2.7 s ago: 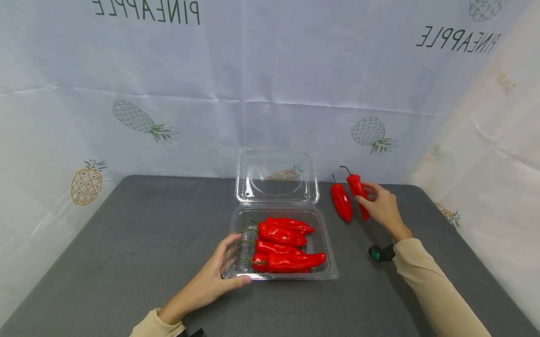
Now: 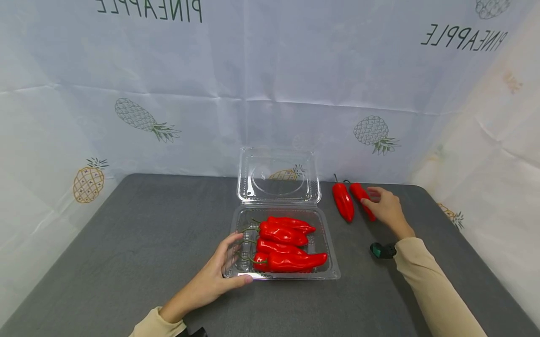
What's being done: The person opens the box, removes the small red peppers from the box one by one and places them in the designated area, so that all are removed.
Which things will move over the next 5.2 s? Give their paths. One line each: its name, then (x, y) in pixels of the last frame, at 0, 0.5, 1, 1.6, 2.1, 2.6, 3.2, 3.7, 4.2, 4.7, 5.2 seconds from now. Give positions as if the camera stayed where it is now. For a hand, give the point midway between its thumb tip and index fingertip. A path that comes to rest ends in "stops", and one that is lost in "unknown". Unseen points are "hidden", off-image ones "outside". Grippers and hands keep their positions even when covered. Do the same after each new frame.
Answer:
plump red pepper: (295, 262) (295, 262) (295, 262) (295, 262) (295, 262) (295, 262) (295, 262) (290, 260) (291, 259) (290, 258) (297, 245)
right hand: (368, 196) (363, 195) (356, 199) (341, 207) (328, 217) (309, 235) (291, 256) (286, 263) (286, 262) (288, 260) (294, 247)

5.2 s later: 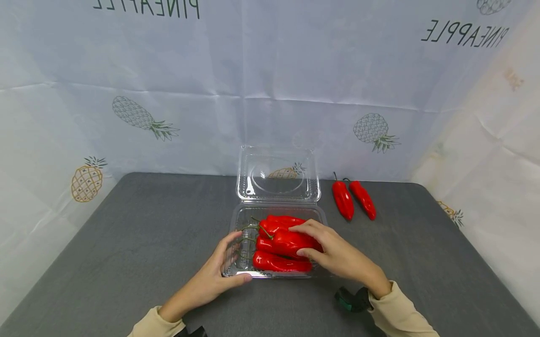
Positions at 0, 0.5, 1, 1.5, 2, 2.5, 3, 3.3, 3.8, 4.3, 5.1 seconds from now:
plump red pepper: (296, 243) (303, 235) (314, 226) (325, 214) (340, 203) (354, 197) (367, 195) (376, 193) (382, 192) (385, 195) (383, 197)
right hand: (293, 245) (301, 238) (311, 229) (325, 217) (344, 206) (359, 198) (373, 194) (382, 191) (387, 190) (390, 194) (390, 195)

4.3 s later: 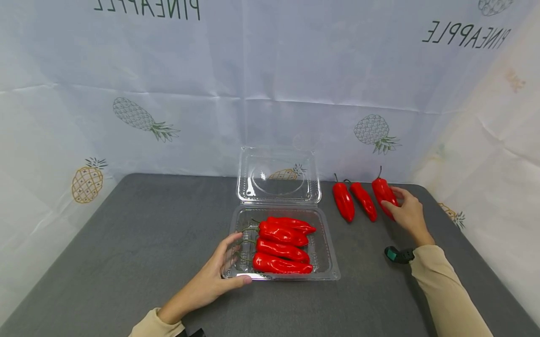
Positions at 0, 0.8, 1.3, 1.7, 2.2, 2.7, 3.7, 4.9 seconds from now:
right hand: (391, 196) (391, 197) (391, 199) (392, 199) (389, 196) (379, 196) (345, 208) (306, 226)

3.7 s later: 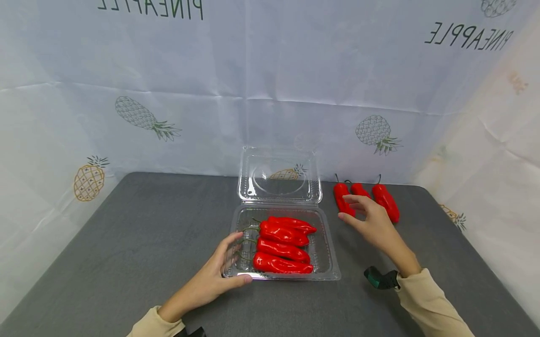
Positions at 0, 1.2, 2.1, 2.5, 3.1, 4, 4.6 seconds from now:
right hand: (346, 209) (307, 226) (283, 238) (279, 239) (279, 238) (281, 239) (283, 232)

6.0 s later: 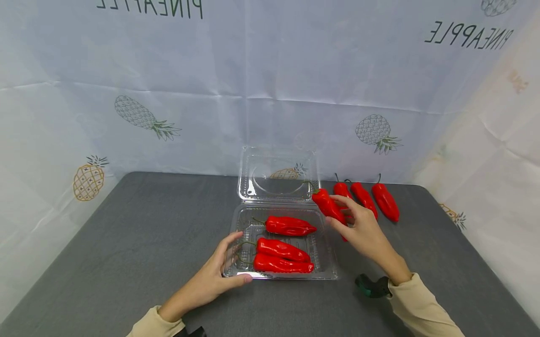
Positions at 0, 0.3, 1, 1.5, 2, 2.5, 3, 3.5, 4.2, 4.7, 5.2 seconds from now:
red pepper with long curved stem: (332, 212) (347, 209) (373, 204) (386, 201) (397, 197) (406, 196) stops
right hand: (330, 211) (347, 208) (375, 202) (390, 199) (402, 195) (411, 194) (414, 198) (414, 201) stops

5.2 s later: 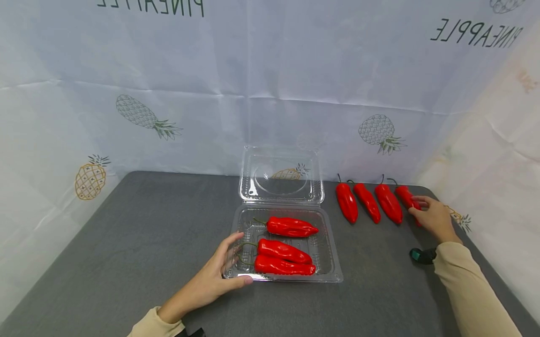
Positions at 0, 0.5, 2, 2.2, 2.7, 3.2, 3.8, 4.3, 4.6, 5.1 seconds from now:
right hand: (416, 205) (417, 203) (386, 197) (380, 198) (366, 201) (348, 207) (326, 219) (305, 231) (298, 235) (295, 239)

